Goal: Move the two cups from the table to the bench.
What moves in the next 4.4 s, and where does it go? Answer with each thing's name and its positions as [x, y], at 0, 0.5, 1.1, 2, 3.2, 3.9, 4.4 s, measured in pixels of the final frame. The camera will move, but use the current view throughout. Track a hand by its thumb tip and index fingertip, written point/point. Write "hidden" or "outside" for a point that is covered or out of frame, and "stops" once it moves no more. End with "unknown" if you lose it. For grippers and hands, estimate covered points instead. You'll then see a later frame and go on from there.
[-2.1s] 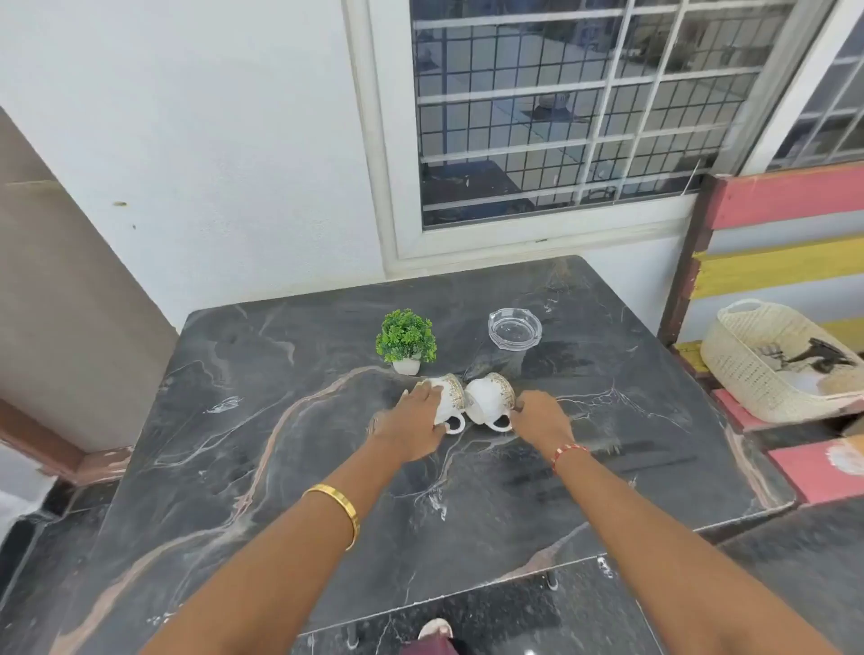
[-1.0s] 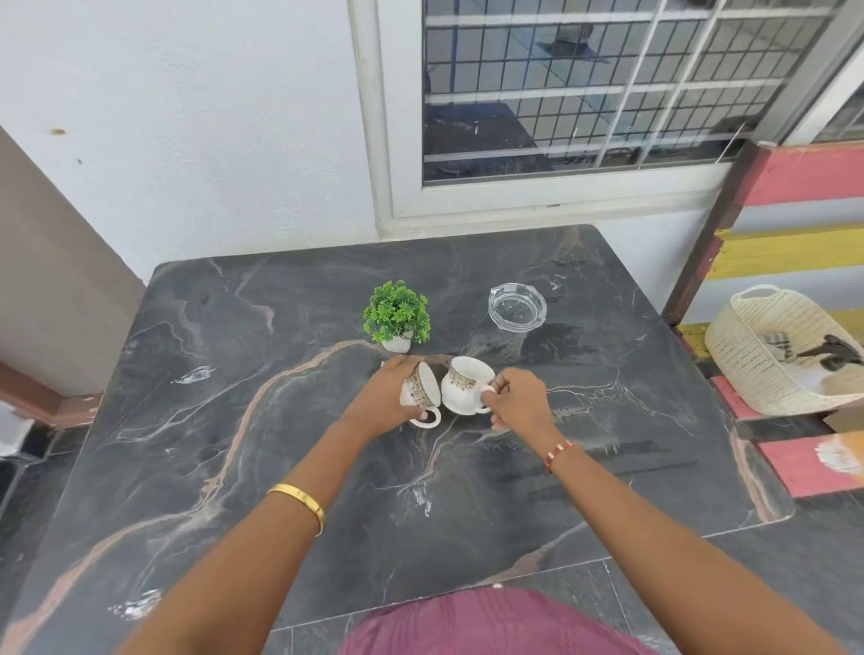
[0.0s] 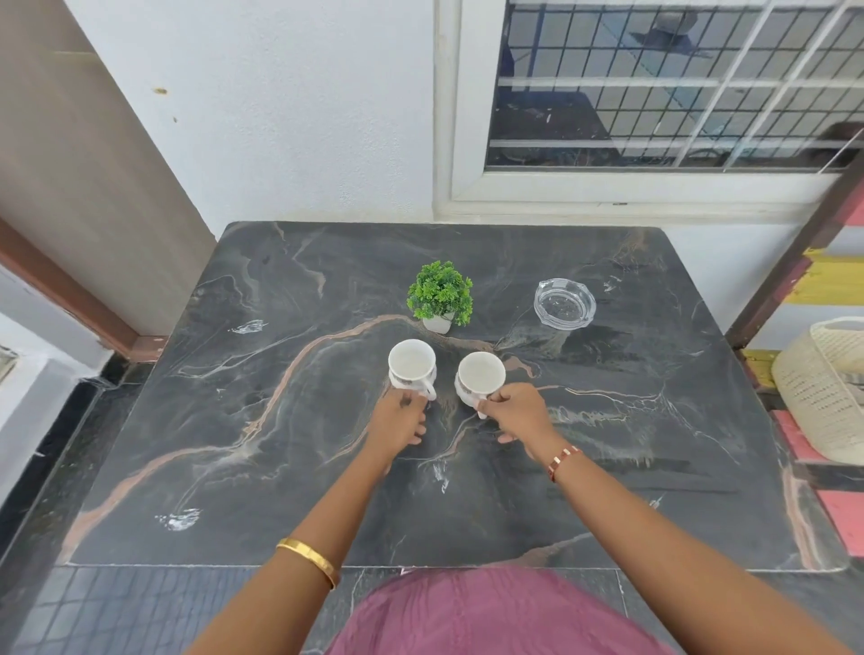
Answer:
white patterned cup: [412, 367] [418, 362] [669, 421] outside outside outside outside
white patterned cup: [479, 378] [498, 377] [757, 471] outside outside outside outside
left hand: [423, 394]/[424, 402] [426, 389]/[443, 395] [664, 438]/[685, 464] outside outside outside outside
right hand: [479, 404]/[486, 414] [517, 397]/[504, 405] [772, 485]/[752, 500] outside outside outside outside

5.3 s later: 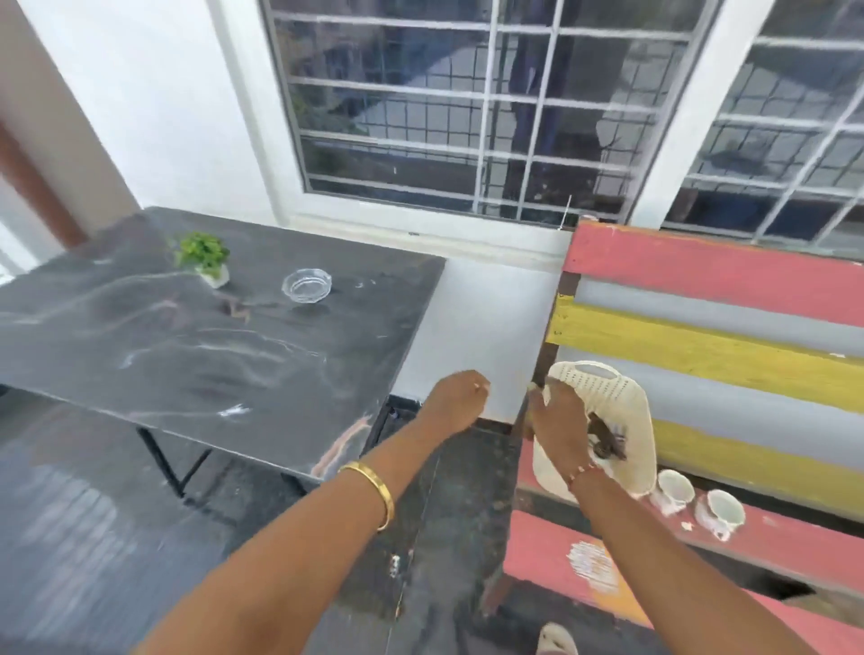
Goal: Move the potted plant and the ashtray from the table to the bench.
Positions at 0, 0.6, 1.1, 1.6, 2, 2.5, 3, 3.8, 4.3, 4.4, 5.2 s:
small potted plant: [204, 258] [204, 258] [204, 258] [204, 258] [207, 252] [221, 252] [342, 290] [602, 486] [705, 520] [713, 517] [712, 552]
clear glass ashtray: [306, 285] [306, 285] [306, 285] [307, 286] [319, 294] [311, 300] [396, 346] [654, 575] [768, 608] [774, 602] [735, 611]
left hand: [479, 385]/[485, 386] [224, 329]/[235, 335] [202, 308]/[207, 303] [201, 277]/[175, 270] [214, 268]/[204, 251] [220, 260]/[218, 259] [340, 301]/[342, 299] [599, 510]/[595, 499] [704, 545]/[693, 529] [715, 540]/[700, 526] [697, 570]/[709, 567]
right hand: [534, 387]/[544, 388] [290, 313]/[310, 311] [267, 283]/[284, 291] [288, 284]/[312, 286] [306, 297]/[317, 302] [306, 305]/[309, 303] [392, 356]/[394, 357] [667, 620]/[675, 634] [797, 651]/[812, 652] [809, 647]/[821, 646] [789, 631]/[776, 615]

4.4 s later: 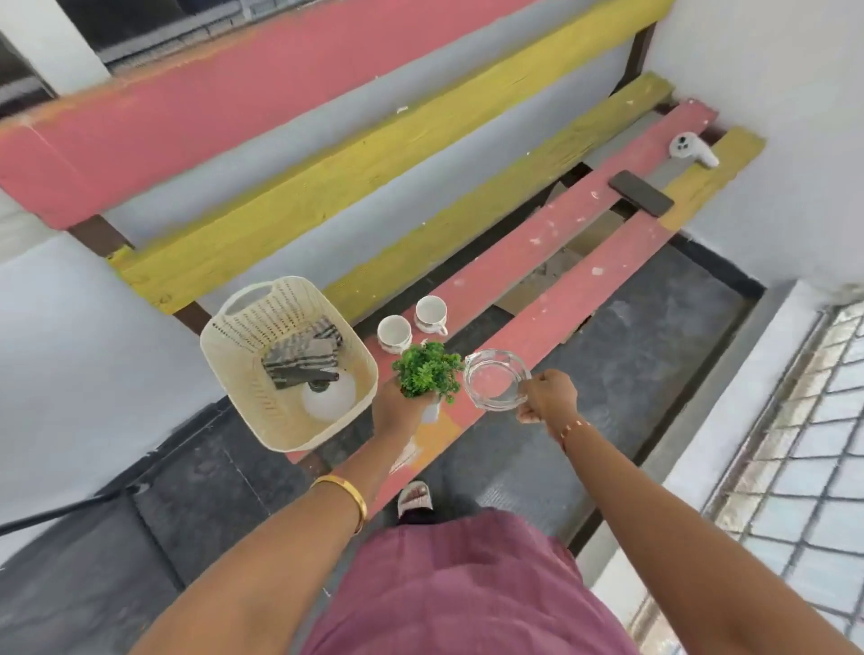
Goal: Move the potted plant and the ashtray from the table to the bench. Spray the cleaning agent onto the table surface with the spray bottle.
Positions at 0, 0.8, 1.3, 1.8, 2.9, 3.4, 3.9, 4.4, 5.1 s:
small potted plant: [428, 374] [450, 365] [454, 388] [443, 401] [443, 401] [443, 401] [443, 401] [443, 401] hidden
clear glass ashtray: [497, 380] [487, 368] [488, 368] [485, 366] [482, 355] [482, 355] [482, 355] hidden hidden
white spray bottle with black trigger: [325, 392] [325, 392] [325, 392] [325, 392] [325, 392] [319, 391] [179, 437] outside outside
left hand: [442, 392]/[427, 384] [452, 385]/[455, 382] [456, 408]/[443, 399] [449, 405]/[421, 388] [312, 432]/[280, 408] [288, 429]/[253, 410] [138, 494]/[154, 482] outside outside
right hand: [527, 395]/[531, 392] [513, 354]/[504, 348] [512, 357]/[503, 351] [500, 359]/[495, 351] [336, 390]/[337, 370] [307, 379]/[317, 379] [125, 435]/[152, 448] unknown

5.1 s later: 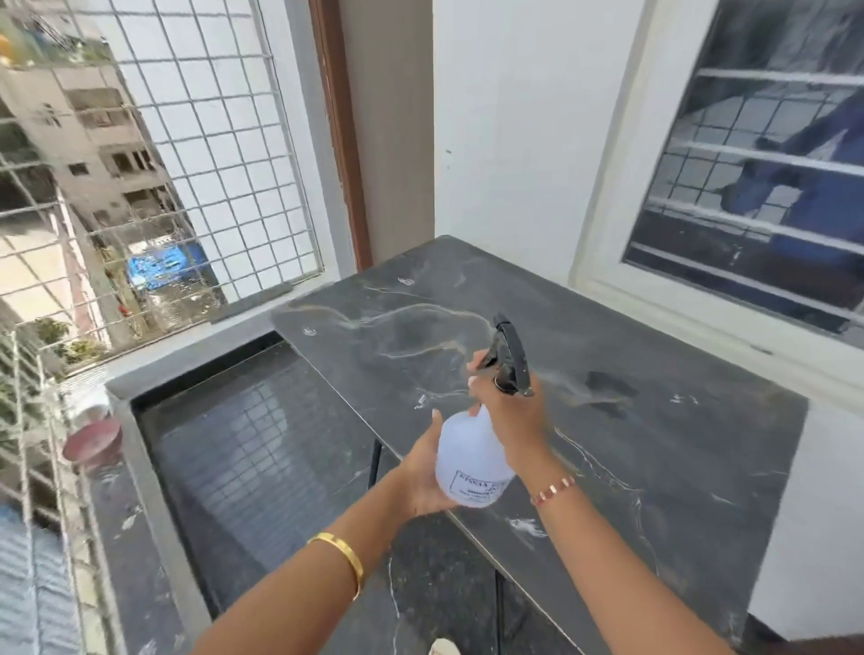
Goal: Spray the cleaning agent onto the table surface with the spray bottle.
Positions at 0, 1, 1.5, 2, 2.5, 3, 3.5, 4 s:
white spray bottle with black trigger: [477, 446] [398, 346] [408, 342] [430, 343] [477, 351] [490, 359] [581, 437] [631, 454]
left hand: [440, 413]/[496, 439] [360, 293]/[362, 288] [366, 283]/[369, 279] [384, 287]/[389, 282] [412, 296]/[421, 291] [437, 306]/[447, 301] [507, 352]/[518, 347] [566, 384]/[572, 378]
right hand: [475, 384]/[471, 366] [385, 283]/[384, 282] [390, 279]/[392, 282] [425, 276]/[428, 285] [475, 282]/[479, 294] [498, 300]/[498, 303] [596, 359]/[599, 364] [663, 390]/[670, 392]

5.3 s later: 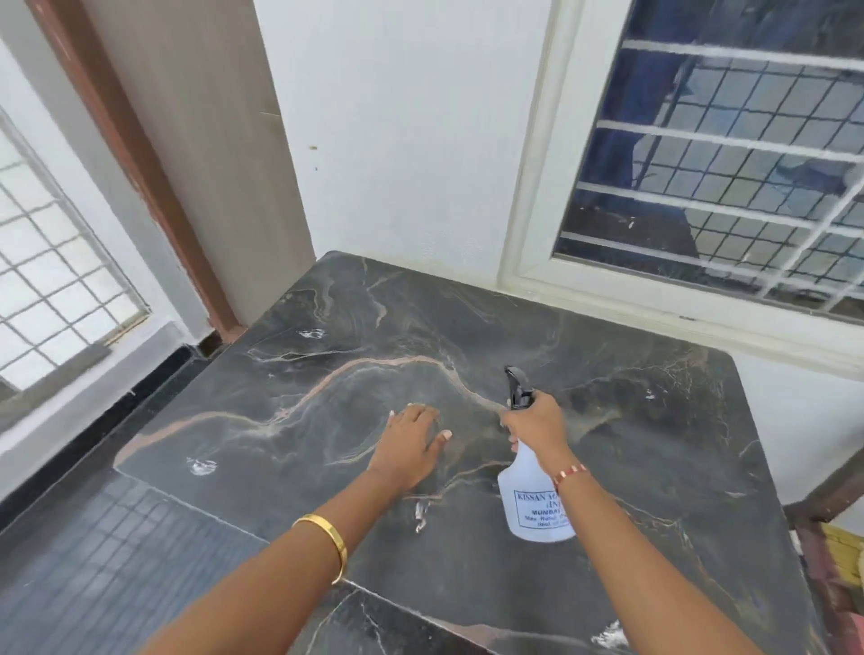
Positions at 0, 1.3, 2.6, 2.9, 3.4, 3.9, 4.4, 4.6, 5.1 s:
white spray bottle with black trigger: [533, 483] [329, 517] [503, 637] outside outside outside outside outside outside
left hand: [444, 429]/[438, 408] [162, 489]/[154, 466] [365, 478]/[364, 451] [376, 481]/[374, 455] [471, 497]/[470, 468] [537, 529]/[534, 492] [600, 607]/[601, 566] [601, 609]/[602, 568] [669, 592]/[660, 549]
right hand: [506, 423]/[509, 415] [246, 479]/[255, 478] [429, 524]/[453, 543] [438, 532]/[461, 554] [574, 519]/[585, 563] [649, 576]/[660, 623] outside outside [809, 652]/outside

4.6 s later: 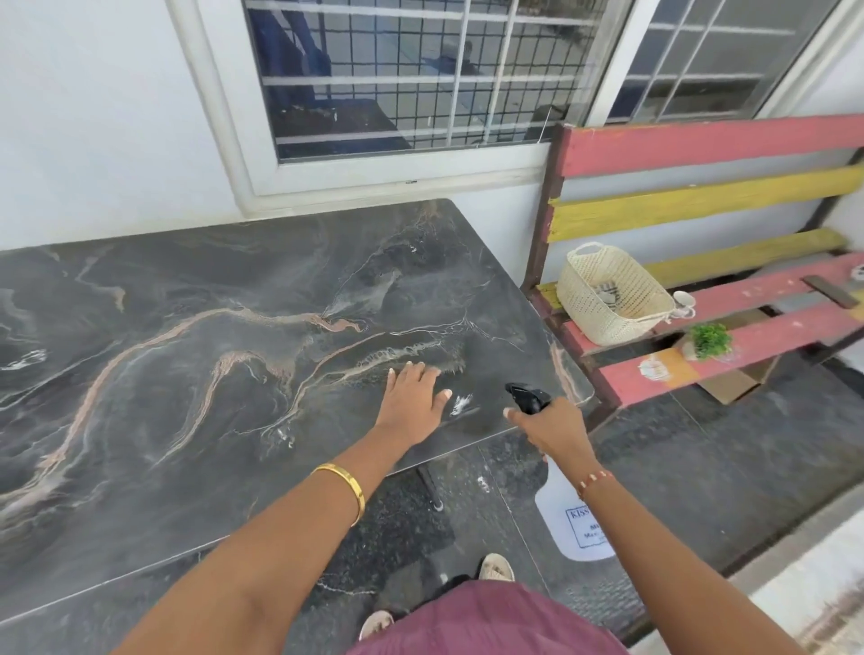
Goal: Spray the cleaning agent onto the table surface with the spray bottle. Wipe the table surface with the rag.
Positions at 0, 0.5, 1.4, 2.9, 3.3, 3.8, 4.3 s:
white spray bottle with black trigger: [572, 502] [596, 402] [665, 363] [631, 298] stops
left hand: [444, 388]/[434, 368] [474, 352]/[460, 334] [611, 325]/[595, 311] [622, 276]/[608, 270] [614, 262]/[602, 259] [600, 263]/[591, 261] [605, 263]/[596, 264]
right hand: [505, 410]/[531, 427] [541, 329]/[559, 341] [657, 295]/[664, 305] [639, 288]/[645, 288] [642, 282]/[622, 283] [603, 295]/[593, 286] [607, 285]/[609, 278]

